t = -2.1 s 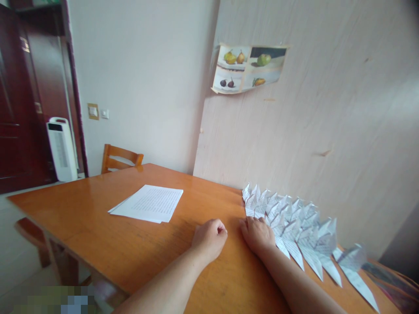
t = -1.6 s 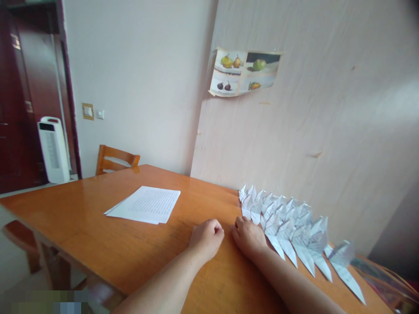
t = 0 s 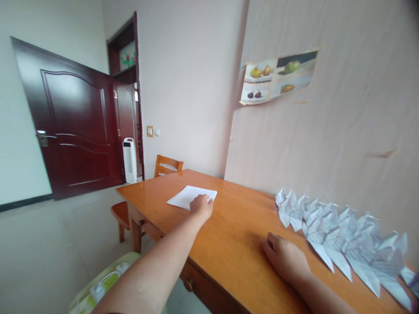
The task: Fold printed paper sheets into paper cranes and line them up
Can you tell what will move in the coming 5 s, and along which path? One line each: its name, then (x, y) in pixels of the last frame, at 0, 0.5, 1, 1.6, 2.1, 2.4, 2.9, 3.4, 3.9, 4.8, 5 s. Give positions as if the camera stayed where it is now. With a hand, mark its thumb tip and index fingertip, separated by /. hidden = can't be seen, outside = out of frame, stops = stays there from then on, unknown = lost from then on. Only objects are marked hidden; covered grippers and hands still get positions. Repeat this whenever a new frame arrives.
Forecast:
left hand: (212, 200)/(210, 201) (199, 205)/(194, 207) (199, 204)/(195, 208) (200, 205)/(194, 209) (201, 205)/(198, 208) (215, 215)/(208, 204) (211, 211)/(209, 211) (209, 213)/(208, 209) (210, 215)/(209, 211) (203, 207)/(204, 211) (203, 205)/(203, 207)

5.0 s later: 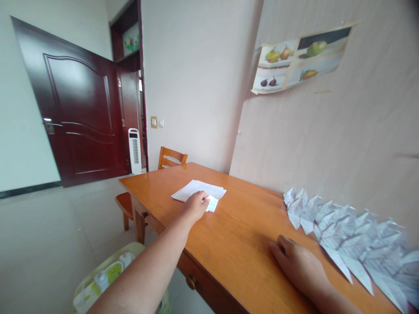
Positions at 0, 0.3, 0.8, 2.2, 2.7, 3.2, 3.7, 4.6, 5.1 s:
printed white paper sheet: (198, 191) (199, 191) (225, 222) (253, 248) stops
left hand: (208, 200)/(207, 203) (213, 198)/(210, 202) (254, 239)/(246, 239) (227, 213)/(221, 213) (223, 213)/(216, 210) (220, 213)/(213, 211) (235, 223)/(235, 220) (243, 217)/(245, 220) (240, 216)/(236, 214)
right hand: (274, 244)/(282, 257) (274, 242)/(282, 255) (275, 240)/(281, 252) (274, 249)/(271, 245) (274, 249)/(271, 244) (274, 249)/(271, 244) (275, 249)/(271, 244) (279, 251)/(274, 246) (279, 253)/(274, 244)

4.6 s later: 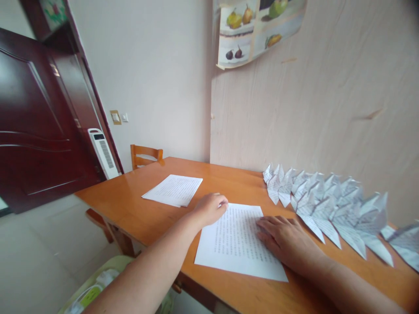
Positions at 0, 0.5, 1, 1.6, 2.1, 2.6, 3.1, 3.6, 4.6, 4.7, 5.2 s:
printed white paper sheet: (238, 237) (237, 237) (236, 237) (236, 233) (237, 235) (236, 234) (236, 235) (236, 235) (238, 237) (236, 236) (234, 227)
left hand: (224, 206)/(226, 208) (221, 205)/(218, 204) (222, 208)/(215, 205) (225, 197)/(221, 195) (217, 197)/(218, 192) (216, 198)/(218, 195) (219, 205)/(222, 206) (224, 215)/(227, 212) (225, 218)/(227, 214) (225, 218)/(227, 214) (229, 209)/(228, 212)
right hand: (260, 233)/(256, 228) (261, 234)/(256, 226) (261, 234)/(256, 226) (261, 234)/(255, 226) (261, 233)/(256, 226) (261, 233)/(255, 226) (261, 233)/(256, 226) (264, 233)/(260, 226) (274, 273)/(257, 233) (273, 270)/(257, 233) (265, 247)/(257, 234)

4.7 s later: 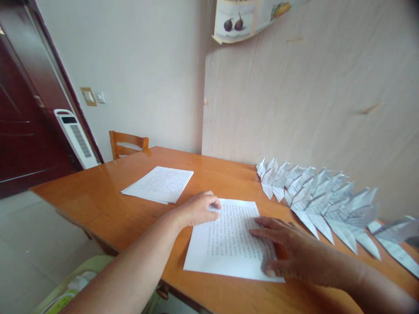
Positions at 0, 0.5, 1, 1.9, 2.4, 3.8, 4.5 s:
printed white paper sheet: (230, 235) (228, 226) (243, 205) (249, 209) (242, 208) (239, 214) (239, 215)
left hand: (218, 216)/(220, 212) (223, 207)/(221, 209) (214, 182)/(219, 194) (222, 204)/(225, 193) (221, 204)/(225, 190) (233, 228)/(242, 219) (233, 227)/(241, 221)
right hand: (270, 274)/(252, 232) (262, 248)/(253, 233) (275, 222)/(276, 237) (305, 203)/(301, 195) (259, 231)/(249, 216) (252, 238)/(247, 222) (251, 242)/(246, 224)

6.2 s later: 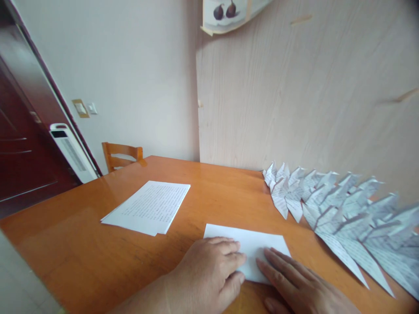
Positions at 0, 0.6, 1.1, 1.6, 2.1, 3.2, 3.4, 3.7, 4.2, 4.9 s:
left hand: (244, 277)/(251, 264) (241, 274)/(249, 265) (241, 272)/(249, 265) (243, 266)/(247, 267) (237, 265)/(244, 257) (237, 268)/(248, 262) (237, 268)/(248, 262) (237, 268)/(248, 267) (238, 271)/(247, 265) (235, 268)/(248, 261)
right hand: (270, 296)/(259, 264) (272, 294)/(261, 263) (270, 297)/(259, 262) (269, 303)/(257, 263) outside/(261, 264) outside/(293, 278) outside/(304, 278) outside/(256, 266) outside/(262, 283) (285, 276)/(276, 246)

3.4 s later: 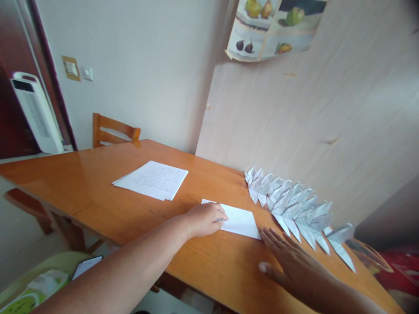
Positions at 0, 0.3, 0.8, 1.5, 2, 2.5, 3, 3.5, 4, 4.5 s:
left hand: (223, 225)/(229, 223) (223, 224)/(229, 225) (223, 226)/(229, 224) (222, 224)/(229, 222) (222, 225)/(229, 221) (230, 231)/(235, 225) (255, 268)/(246, 238) (243, 269)/(237, 237) (220, 262)/(218, 230) (214, 269)/(209, 230)
right hand: (263, 267)/(261, 233) (235, 252)/(236, 222) (232, 271)/(237, 233) (252, 226)/(248, 215) (235, 222)/(236, 207) stops

